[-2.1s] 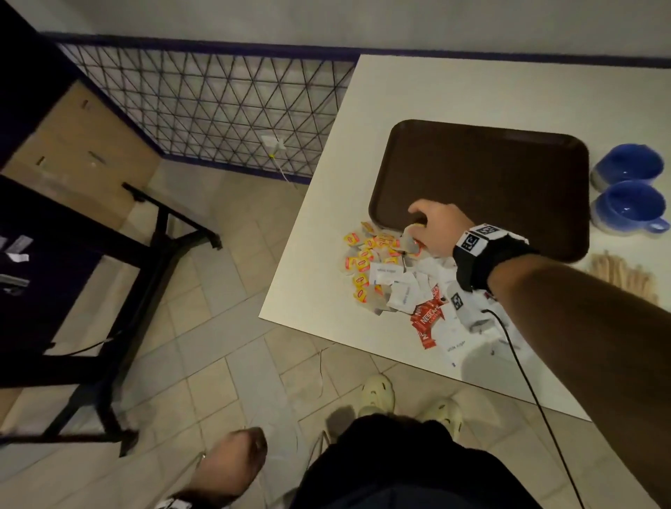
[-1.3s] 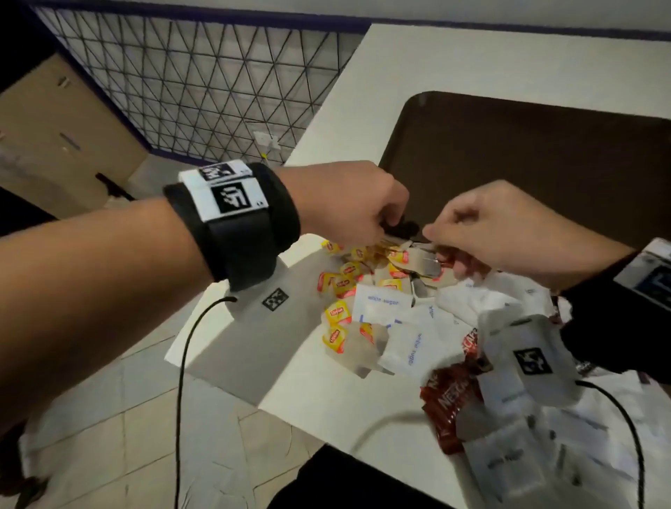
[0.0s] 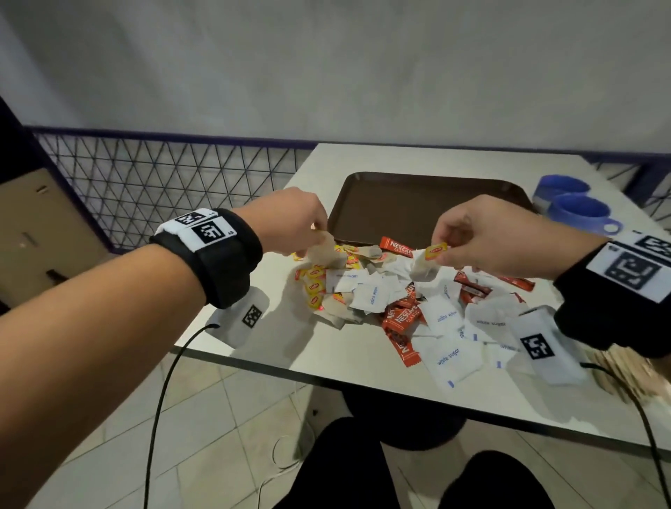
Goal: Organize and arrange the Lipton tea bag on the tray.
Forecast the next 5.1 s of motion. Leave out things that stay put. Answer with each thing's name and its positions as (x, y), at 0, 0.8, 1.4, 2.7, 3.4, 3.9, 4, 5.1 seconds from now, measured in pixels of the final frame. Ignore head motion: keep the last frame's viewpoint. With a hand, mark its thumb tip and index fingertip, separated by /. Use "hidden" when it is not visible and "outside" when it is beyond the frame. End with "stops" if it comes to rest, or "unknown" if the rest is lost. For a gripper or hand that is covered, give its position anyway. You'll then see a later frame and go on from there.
Lipton tea bag with yellow tag: (427, 263) (389, 250) (393, 255) (391, 281) (385, 170) (360, 179) (362, 179) (358, 175)
Lipton tea bag with yellow tag: (322, 250) (370, 256) (379, 255) (384, 284) (383, 170) (358, 179) (360, 179) (357, 174)
left hand: (323, 232)/(317, 240) (372, 241)/(371, 242) (368, 253)/(370, 268) (386, 278)/(387, 284) (331, 218)/(325, 216) (337, 234)/(339, 220) (337, 231)/(340, 218) (341, 230)/(343, 214)
right hand: (425, 261)/(432, 258) (377, 238)/(383, 233) (390, 252)/(389, 236) (379, 261)/(392, 263) (381, 163)/(389, 160) (361, 173)/(363, 169) (364, 174)/(365, 169) (365, 192)/(356, 187)

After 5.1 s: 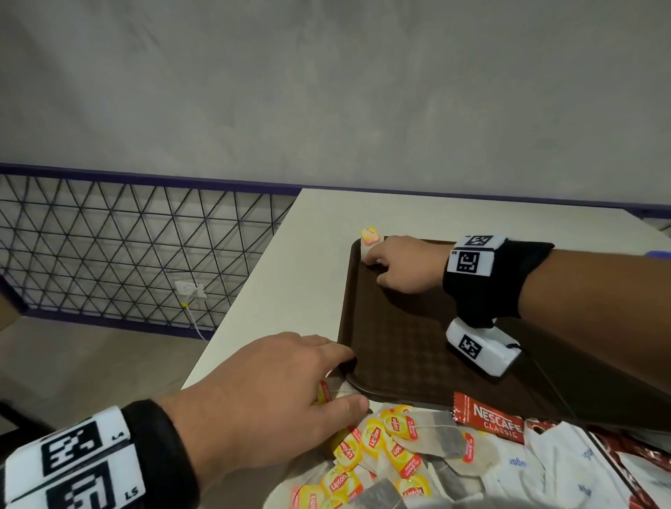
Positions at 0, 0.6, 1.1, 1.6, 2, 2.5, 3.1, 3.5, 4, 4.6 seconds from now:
Lipton tea bag with yellow tag: hidden hidden (397, 434) (423, 470) outside outside outside outside outside outside
left hand: (380, 393)/(369, 336) (350, 377)/(341, 361) (394, 483)/outside outside outside outside outside outside outside outside
right hand: (384, 273)/(368, 261) (383, 305)/(380, 303) (407, 428)/(388, 413) (428, 466)/(446, 465) outside outside outside outside outside outside

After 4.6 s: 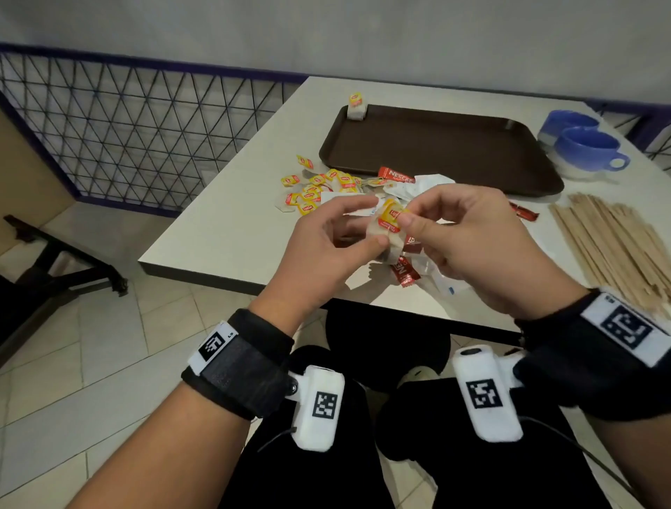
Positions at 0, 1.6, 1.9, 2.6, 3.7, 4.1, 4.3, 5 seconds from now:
Lipton tea bag with yellow tag: (388, 229) (354, 113) (353, 114) (349, 110) (353, 112) stops
Lipton tea bag with yellow tag: (385, 229) (351, 109) (352, 111) (347, 106) (353, 110) stops
pair of Lipton tea bags: hidden (311, 190) (311, 190) (311, 190) (298, 158) (364, 217) (382, 243) (384, 238)
right hand: (400, 217)/(404, 222) (354, 110)/(355, 111) (355, 112)/(362, 101) (349, 131)/(351, 133) (288, 152)/(292, 142) (344, 216)/(353, 213) (376, 250)/(383, 234) (402, 234)/(408, 228)

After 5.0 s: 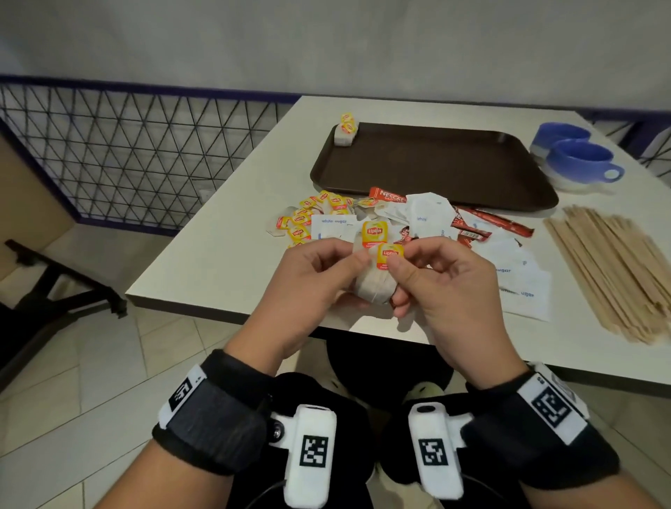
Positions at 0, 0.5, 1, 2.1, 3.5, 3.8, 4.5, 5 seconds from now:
pair of Lipton tea bags: (375, 261) (378, 265) (378, 271) (381, 267) (345, 129) (343, 129) (341, 137) (341, 137)
left hand: (365, 256)/(374, 267) (361, 257)/(378, 268) (369, 266)/(380, 277) (370, 272)/(377, 276) (274, 219)/(268, 233) (264, 212)/(269, 236) stops
right hand: (391, 260)/(397, 253) (397, 266)/(399, 258) (399, 259)/(401, 254) (395, 262)/(395, 260) (352, 132)/(352, 123) (349, 126)/(350, 122) (353, 136)/(350, 113) (351, 151)/(339, 146)

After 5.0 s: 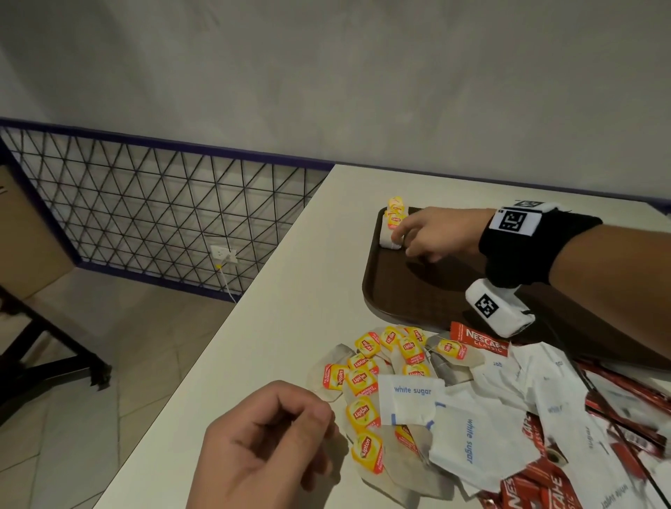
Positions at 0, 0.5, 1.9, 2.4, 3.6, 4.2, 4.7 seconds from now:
pair of Lipton tea bags: hidden (386, 341) (560, 481) outside outside outside outside
left hand: (337, 444)/(332, 446) (337, 414)/(344, 441) (461, 483)/(458, 464) outside outside outside outside
right hand: (410, 252)/(393, 242) (392, 353)/(368, 325) (556, 451)/(553, 414) outside/(597, 490) outside outside outside

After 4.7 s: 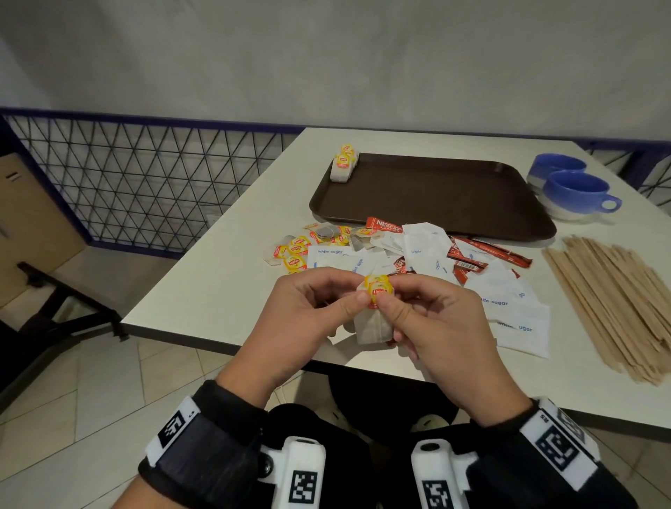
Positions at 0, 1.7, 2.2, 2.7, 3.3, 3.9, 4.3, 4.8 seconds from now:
pair of Lipton tea bags: (374, 310) (355, 300) (343, 148) hidden hidden (348, 190) (345, 183) (335, 185)
left hand: (362, 296)/(369, 286) (337, 278)/(343, 280) (259, 261)/(256, 265) unknown
right hand: (382, 296)/(376, 285) (357, 291)/(365, 295) (338, 141)/(348, 138) unknown

